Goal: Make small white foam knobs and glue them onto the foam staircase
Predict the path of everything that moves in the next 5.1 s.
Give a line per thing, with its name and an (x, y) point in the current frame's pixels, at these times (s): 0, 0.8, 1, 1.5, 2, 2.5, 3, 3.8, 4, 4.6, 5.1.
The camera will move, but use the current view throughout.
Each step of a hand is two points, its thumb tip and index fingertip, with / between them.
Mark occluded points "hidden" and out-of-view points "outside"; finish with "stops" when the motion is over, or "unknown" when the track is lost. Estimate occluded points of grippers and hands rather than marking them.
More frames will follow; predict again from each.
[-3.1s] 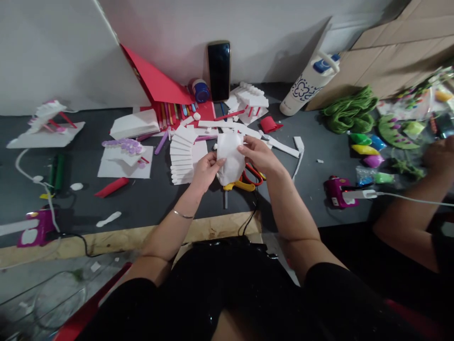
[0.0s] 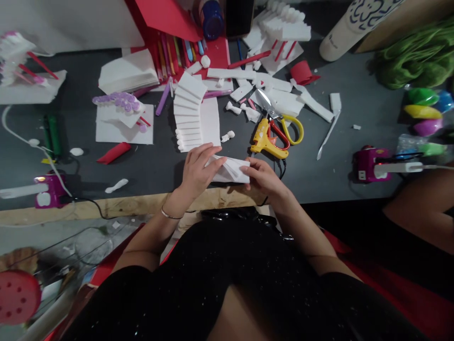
white tissue sheet: (230, 170) (225, 169) (220, 166) (221, 167) (231, 169) (225, 155) (233, 175) (222, 157) (217, 159) (216, 166) (219, 168)
red and yellow scissors: (278, 122) (278, 122) (278, 122) (278, 122) (278, 122) (278, 122) (278, 122) (278, 122) (274, 120) (294, 120) (340, 121)
left hand: (218, 163)/(224, 160) (216, 183)/(215, 183) (212, 194)/(213, 195) (220, 194)/(222, 192) (218, 166)/(211, 153) (216, 159)/(205, 156) (221, 178)/(201, 145) (213, 158)/(205, 155) (209, 160)/(203, 156) (210, 174)/(203, 168) (199, 180)/(193, 175)
right hand: (238, 168)/(243, 173) (234, 159)/(238, 164) (241, 149)/(245, 156) (235, 156)/(240, 145) (245, 162)/(243, 135) (243, 143)/(247, 149) (241, 159)/(233, 158) (254, 137)/(257, 141) (277, 132)/(276, 130) (301, 134)/(302, 115) (331, 139)/(330, 121)

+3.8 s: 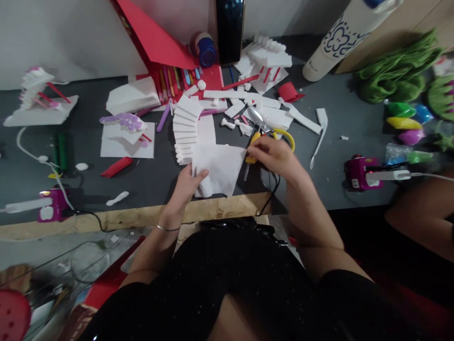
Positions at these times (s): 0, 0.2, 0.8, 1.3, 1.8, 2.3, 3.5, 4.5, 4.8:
white tissue sheet: (219, 170) (213, 172) (213, 178) (216, 180) (225, 183) stops
red and yellow scissors: (268, 130) (266, 134) (284, 134) (326, 136) (264, 200) (263, 206) (248, 165) (246, 141) (245, 144)
small white foam piece: (225, 149) (225, 149) (225, 149) (225, 149) (225, 149) (225, 149) (225, 149) (206, 157) (211, 147)
left hand: (210, 171)/(203, 168) (207, 172)/(202, 169) (208, 186)/(202, 180) (198, 192)/(192, 187) (214, 158)/(214, 156) (217, 155)/(217, 154) (219, 159)/(220, 158) (215, 151)/(213, 153) (225, 146)/(221, 144)
right hand: (248, 150)/(251, 154) (271, 144)/(270, 143) (292, 146)/(292, 129) (320, 151)/(317, 135) (259, 194)/(249, 189) (254, 190)/(241, 189) (236, 164)/(241, 154) (224, 147)/(235, 132) (224, 150)/(232, 133)

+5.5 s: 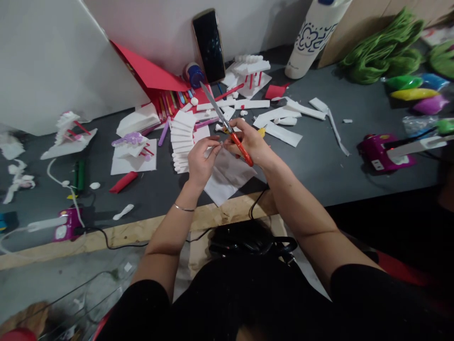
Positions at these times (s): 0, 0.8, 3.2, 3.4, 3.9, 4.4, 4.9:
white tissue sheet: (228, 176) (226, 161) (223, 160) (225, 162) (226, 162) (229, 164) (229, 165)
red and yellow scissors: (232, 134) (244, 124) hidden (264, 202) (266, 200) stops
left hand: (221, 146)/(221, 147) (219, 154)/(209, 155) (217, 169)/(211, 157) (217, 173)/(211, 165) (233, 184)/(230, 184) stops
right hand: (216, 145)/(227, 131) (226, 137)/(235, 123) unknown

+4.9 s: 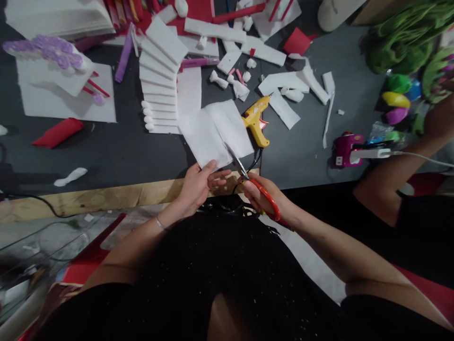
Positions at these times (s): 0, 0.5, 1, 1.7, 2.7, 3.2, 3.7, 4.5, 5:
white tissue sheet: (215, 135) (214, 138) (216, 140) (215, 143) (215, 149) (215, 151) (215, 154) (214, 157) (213, 161)
red and yellow scissors: (251, 181) (251, 183) (249, 182) (246, 179) (240, 176) (239, 173) (238, 170) (237, 167) (237, 164)
left hand: (217, 161)/(218, 159) (209, 153)/(211, 153) (217, 158)/(213, 152) (219, 160)/(214, 150) (215, 159)/(213, 156) (215, 159)/(214, 156) (216, 162)/(214, 158) (217, 165)/(217, 160) (216, 168)/(215, 161)
right hand: (238, 180)/(242, 189) (237, 183)/(242, 190) (242, 180)/(242, 190) (237, 175)/(245, 190) (235, 171)/(238, 187) (230, 168)/(238, 184) (232, 162)/(237, 182) (230, 159)/(237, 174) (227, 155)/(234, 169)

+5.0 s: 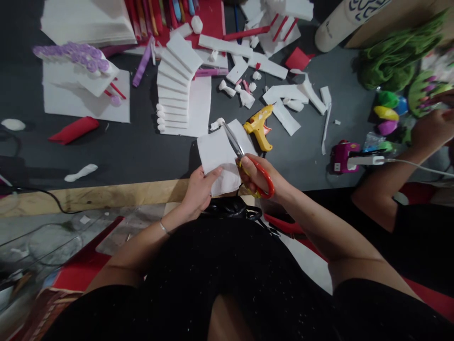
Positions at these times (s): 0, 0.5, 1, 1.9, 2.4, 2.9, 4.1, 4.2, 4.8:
white tissue sheet: (220, 161) (189, 163) (175, 158) (206, 162) (214, 151) (212, 159) stops
red and yellow scissors: (245, 163) (299, 133) (295, 128) (298, 142) stops
white tissue piece: (243, 140) (243, 140) (243, 140) (294, 106) (300, 105) stops
left hand: (224, 168)/(221, 162) (196, 167)/(188, 159) (180, 165)/(172, 156) (201, 177)/(204, 162) (204, 160)/(206, 155) (188, 165)/(194, 166) (187, 162)/(183, 168) stops
right hand: (236, 155)/(240, 169) (284, 134)/(292, 130) (276, 140)/(279, 134) (295, 109)/(297, 102) (222, 151)/(223, 147) (235, 159)/(226, 161) (231, 156)/(239, 162) (231, 156)/(239, 162) (232, 156)/(236, 160)

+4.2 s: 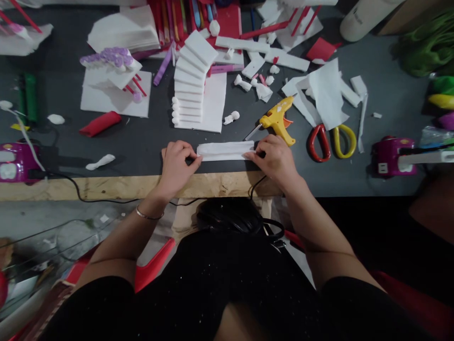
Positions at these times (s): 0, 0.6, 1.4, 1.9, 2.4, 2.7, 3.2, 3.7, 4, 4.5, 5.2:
white tissue sheet: (225, 152) (225, 151) (222, 153) (222, 153) (222, 153) (223, 154) (223, 154) (222, 155) (222, 158) (230, 160) (224, 160)
left hand: (198, 157)/(193, 163) (200, 158)/(195, 160) (198, 156)/(196, 158) (196, 158)/(197, 148) (235, 180)/(236, 157) (237, 182)/(232, 156) (233, 180)/(229, 155) (209, 174)/(208, 157) (205, 169)/(204, 166) (214, 164)/(217, 167) (214, 165)/(212, 168)
right hand: (246, 152)/(255, 159) (247, 152)/(252, 156) (245, 151)/(248, 150) (245, 150)/(248, 146) (246, 151)/(249, 145) (249, 145)/(251, 142) (222, 186)/(226, 152) (242, 172)/(239, 154) (244, 164)/(241, 161) (240, 168)/(238, 160) (234, 164)/(234, 165)

